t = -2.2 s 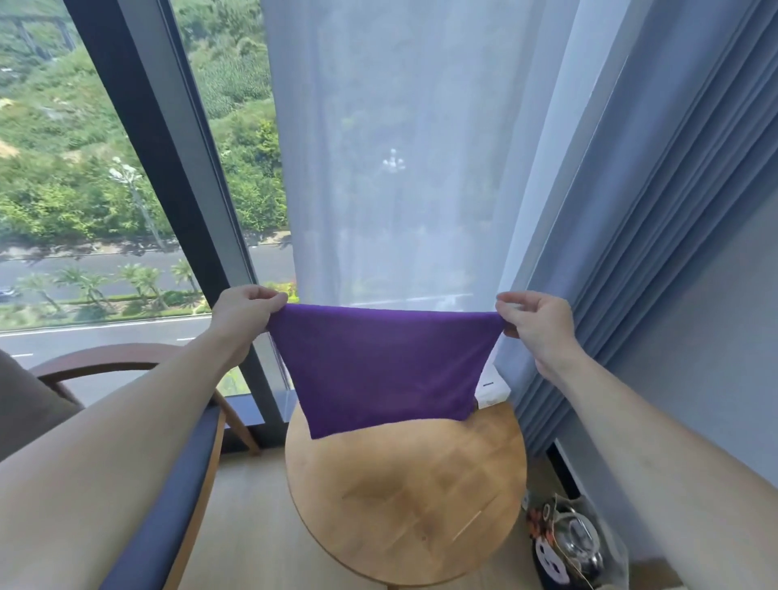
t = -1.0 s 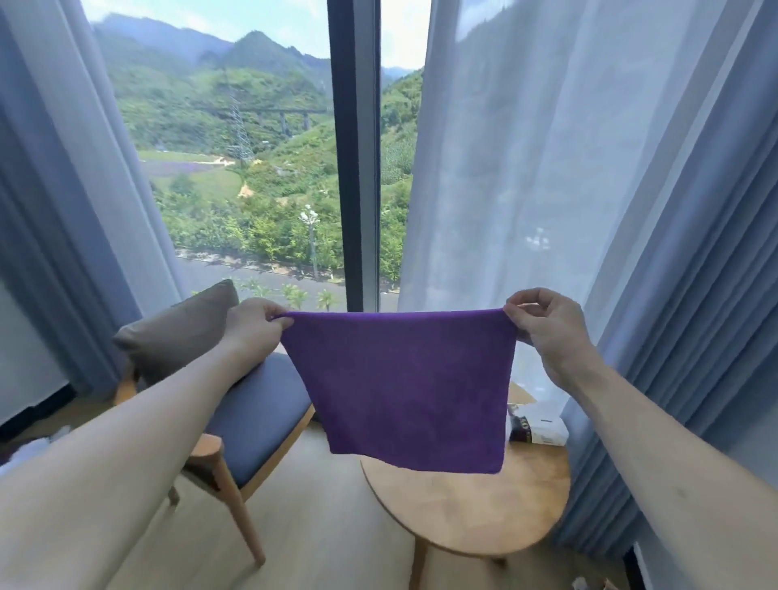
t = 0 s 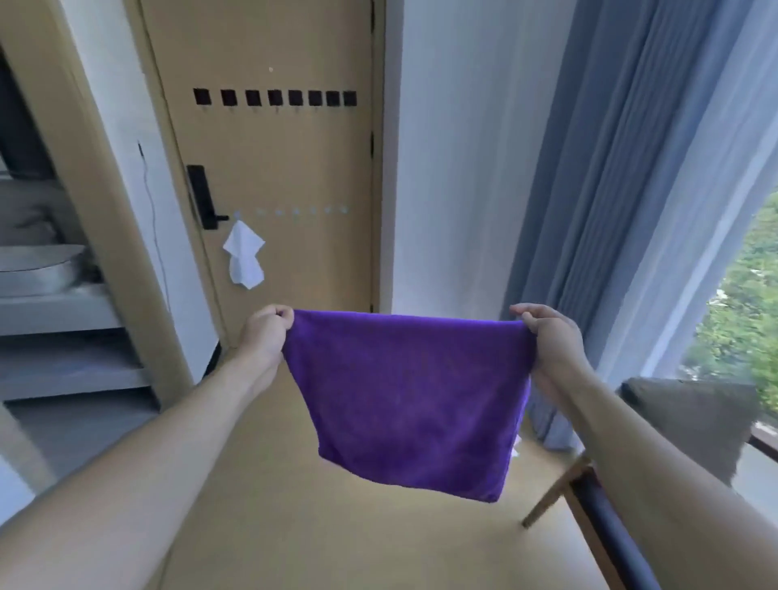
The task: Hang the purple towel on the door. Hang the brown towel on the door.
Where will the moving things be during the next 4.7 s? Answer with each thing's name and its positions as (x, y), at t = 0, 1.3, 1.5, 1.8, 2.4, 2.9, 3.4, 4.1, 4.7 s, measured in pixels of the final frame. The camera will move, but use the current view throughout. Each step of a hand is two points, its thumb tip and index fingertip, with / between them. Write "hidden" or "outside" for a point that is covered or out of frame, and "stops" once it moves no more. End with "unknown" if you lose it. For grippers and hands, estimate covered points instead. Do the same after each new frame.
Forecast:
purple towel: (413, 401) (304, 240) (293, 228) (281, 213) (270, 220) (259, 222) (260, 236) (262, 239) hidden
left hand: (289, 321)/(296, 319) (269, 206)/(264, 209) (263, 200)/(258, 202) (247, 202)/(254, 201) (245, 211)/(257, 210) (243, 217)/(250, 212) (252, 234)/(258, 235) (287, 271)/(289, 273) (347, 307)/(353, 311)
right hand: (521, 319)/(508, 314) (327, 208)/(328, 211) (316, 202)/(316, 205) (301, 195)/(299, 194) (285, 205)/(274, 209) (271, 209)/(267, 214) (265, 230)/(263, 234) (303, 272)/(311, 274) (352, 316)/(361, 322)

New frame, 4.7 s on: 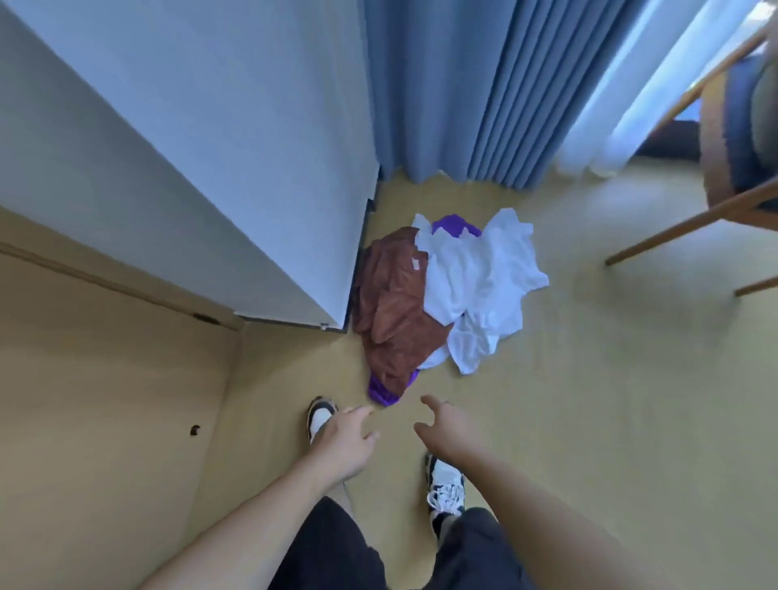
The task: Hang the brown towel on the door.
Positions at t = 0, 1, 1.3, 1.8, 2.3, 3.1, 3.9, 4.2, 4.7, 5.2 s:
brown towel: (405, 349) (411, 347) (413, 344) (415, 347) (429, 339) outside outside outside outside outside
left hand: (377, 432)/(371, 408) (373, 382)/(371, 377) (388, 375)/(388, 370) (383, 388)/(382, 384) (406, 374)/(409, 364) outside outside unknown
right hand: (419, 427)/(422, 398) (396, 384)/(398, 386) (398, 383)/(402, 382) (388, 377)/(396, 381) (404, 379)/(412, 383) outside outside unknown

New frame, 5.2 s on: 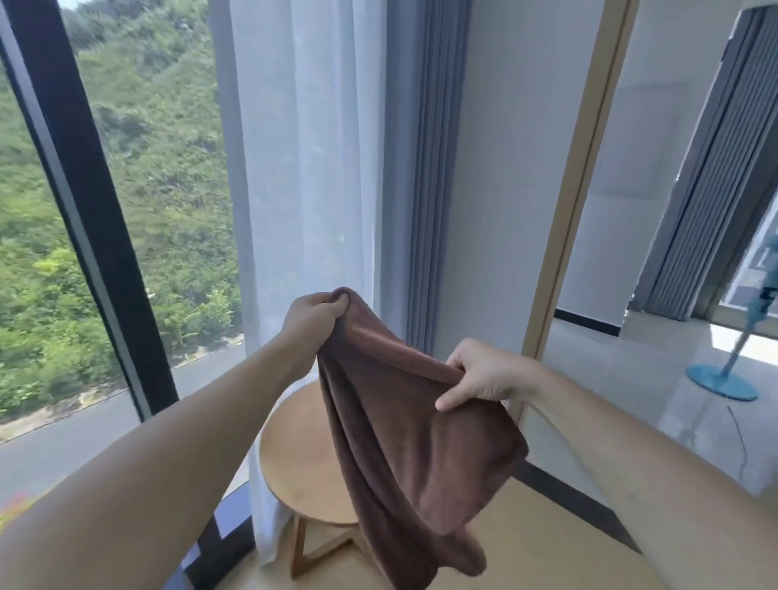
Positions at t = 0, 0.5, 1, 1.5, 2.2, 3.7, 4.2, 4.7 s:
brown towel: (413, 438) (292, 325) (302, 263) (406, 351) (393, 404) (436, 404) (435, 409) outside
left hand: (346, 298)/(353, 304) (211, 238)/(212, 239) (211, 210)/(213, 211) (350, 372)/(343, 383) (324, 412)/(328, 415) (395, 443)/(377, 432) (390, 447)/(399, 467) unknown
right hand: (439, 409)/(444, 398) (344, 249)/(349, 248) (355, 210)/(348, 210) (436, 324)/(432, 324) (394, 356)/(392, 357) (435, 354)/(423, 352) (404, 324)/(413, 323) outside

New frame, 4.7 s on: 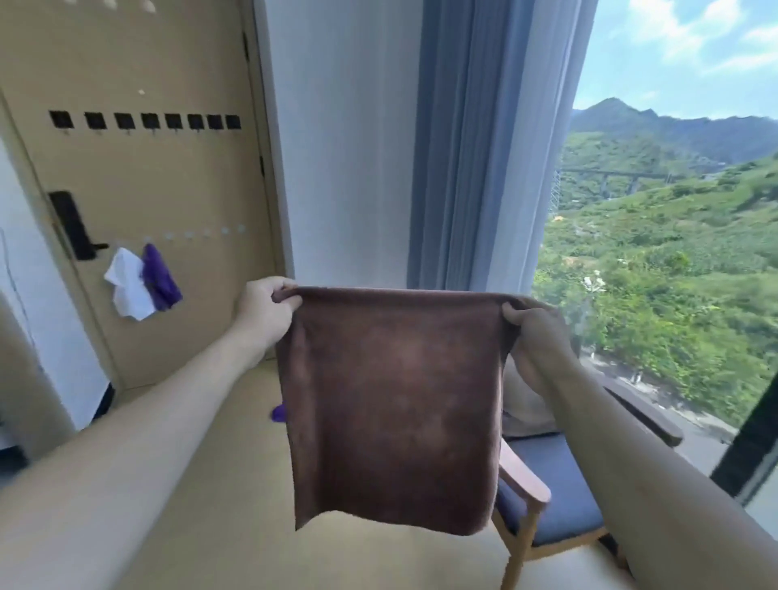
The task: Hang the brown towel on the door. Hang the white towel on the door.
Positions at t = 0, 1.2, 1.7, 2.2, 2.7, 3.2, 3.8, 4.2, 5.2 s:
brown towel: (395, 408) (190, 275) (161, 249) (159, 244) (168, 231) (163, 238) (166, 247) (170, 248) (190, 262)
left hand: (301, 297)/(309, 290) (164, 264)/(161, 269) (149, 242)/(153, 243) (153, 239)/(151, 241) (158, 233)/(156, 236) (162, 243)/(158, 242) (166, 258)/(157, 258) (170, 260)/(173, 261) (251, 291)/(258, 292)
right hand: (501, 313)/(490, 304) (210, 260)/(211, 262) (183, 242)/(180, 244) (172, 238)/(181, 239) (175, 233)/(182, 234) (175, 237)/(180, 241) (176, 252)/(190, 254) (178, 252)/(173, 261) (251, 292)/(263, 297)

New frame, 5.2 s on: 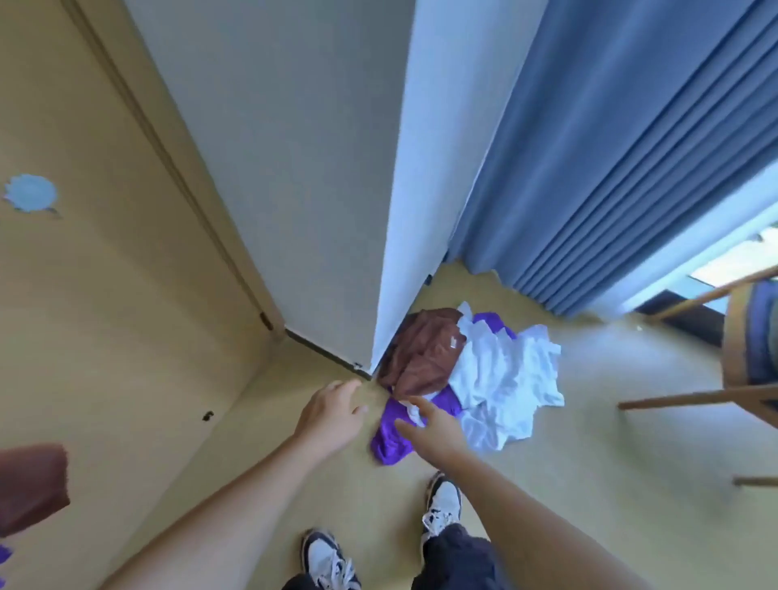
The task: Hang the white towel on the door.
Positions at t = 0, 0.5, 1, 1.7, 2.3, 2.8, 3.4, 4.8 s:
white towel: (483, 365) (483, 365) (483, 365) (479, 385) (698, 348) outside outside outside
left hand: (364, 404)/(359, 381) (478, 410)/(470, 394) (442, 399)/(438, 391) (474, 368)/(477, 359) outside outside outside unknown
right hand: (395, 421)/(409, 398) (529, 414)/(531, 406) (470, 396)/(480, 398) (509, 364)/(506, 375) outside outside outside unknown

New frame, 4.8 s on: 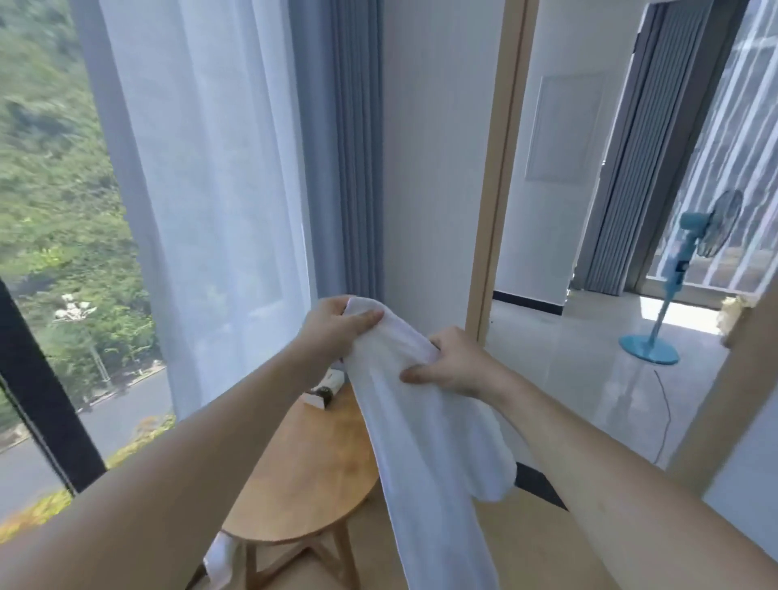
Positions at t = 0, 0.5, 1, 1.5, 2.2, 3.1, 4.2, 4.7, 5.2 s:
white towel: (425, 444) (253, 317) (197, 273) (277, 340) (325, 421) (289, 449) (314, 517) outside hidden
left hand: (381, 308)/(379, 316) (150, 215)/(151, 228) (120, 195)/(119, 209) (243, 322)/(244, 327) (283, 415)/(282, 427) (276, 510)/(270, 519) outside/(274, 583) unknown
right hand: (401, 376)/(426, 374) (283, 243)/(302, 239) (265, 203)/(258, 205) (343, 304)/(347, 306) (357, 370)/(360, 371) (355, 429)/(360, 430) (322, 427)/(310, 426) outside unknown

